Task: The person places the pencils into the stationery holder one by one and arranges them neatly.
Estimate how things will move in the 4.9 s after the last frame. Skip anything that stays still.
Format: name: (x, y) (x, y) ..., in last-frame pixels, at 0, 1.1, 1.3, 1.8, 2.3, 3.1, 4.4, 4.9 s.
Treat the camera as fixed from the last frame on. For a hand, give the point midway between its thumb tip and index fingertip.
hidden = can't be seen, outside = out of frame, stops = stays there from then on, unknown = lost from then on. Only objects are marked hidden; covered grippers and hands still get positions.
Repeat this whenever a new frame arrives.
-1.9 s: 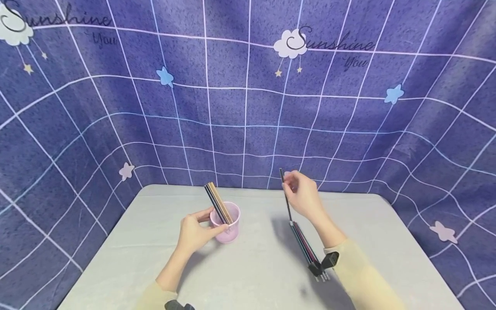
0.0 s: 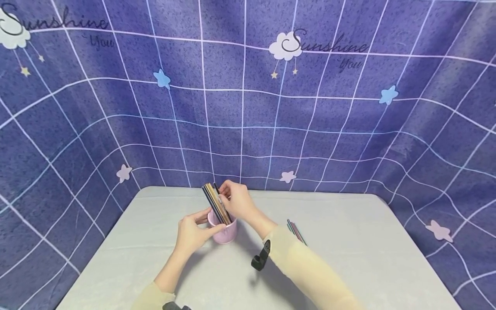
green pencil: hidden hidden hidden hidden hidden (309, 253) (288, 197) (255, 177)
right hand: (215, 193) (218, 194) (224, 194) (265, 195) (292, 219) (297, 238) (280, 191) (250, 174)

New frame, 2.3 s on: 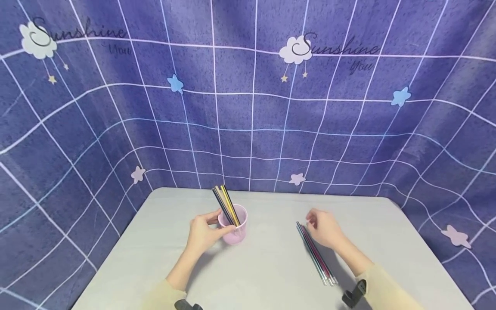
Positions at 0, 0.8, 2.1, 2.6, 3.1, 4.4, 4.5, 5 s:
green pencil: hidden (319, 256) (298, 199) (265, 179) (240, 192) (236, 204) stops
right hand: (302, 221) (307, 240) (290, 193) (260, 175) (235, 185) (230, 198) stops

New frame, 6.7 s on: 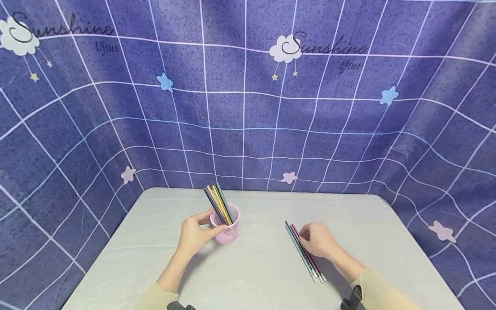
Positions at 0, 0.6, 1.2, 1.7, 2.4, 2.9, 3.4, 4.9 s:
red striped pencil: (309, 253) (308, 253) (306, 230) (276, 206) (236, 184) (226, 201) (223, 206) (221, 206)
right hand: (295, 237) (295, 240) (295, 216) (266, 194) (230, 176) (219, 191) (216, 199) (244, 188)

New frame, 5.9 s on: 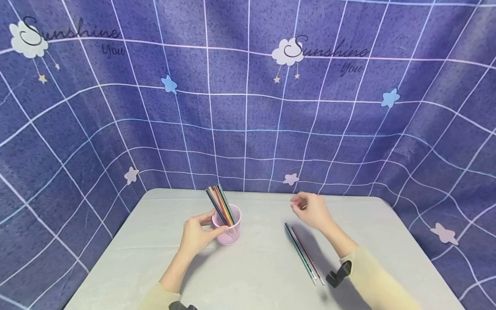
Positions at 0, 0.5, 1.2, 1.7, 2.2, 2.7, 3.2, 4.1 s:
red pencil: (308, 256) (308, 256) (307, 255) (311, 253) (307, 230) (279, 199) (254, 185) (231, 202)
right hand: (287, 204) (294, 219) (293, 238) (298, 242) (296, 219) (271, 193) (249, 181) (226, 196)

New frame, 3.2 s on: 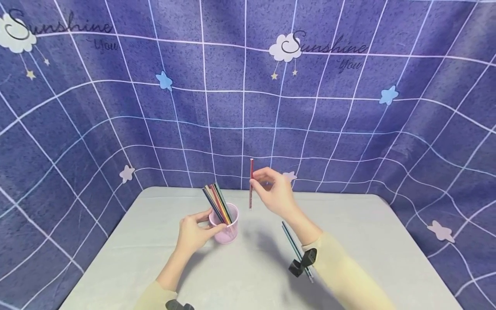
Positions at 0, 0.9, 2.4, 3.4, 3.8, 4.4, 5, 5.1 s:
red pencil: (251, 183) (228, 201) (224, 206) stops
right hand: (246, 179) (223, 195) (219, 200) (270, 200) (280, 218) (284, 236) stops

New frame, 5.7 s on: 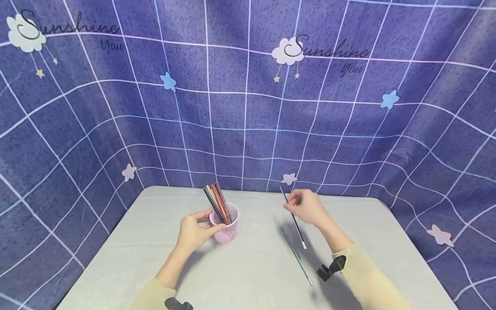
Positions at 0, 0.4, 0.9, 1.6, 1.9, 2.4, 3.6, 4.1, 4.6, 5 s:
dark blue striped pencil: (293, 217) (269, 199) (240, 183) (226, 200) (223, 206) (218, 210) hidden hidden hidden hidden
right hand: (281, 205) (260, 188) (234, 177) (218, 192) (216, 199) (213, 199) (266, 199) (280, 213) (282, 236) (282, 239)

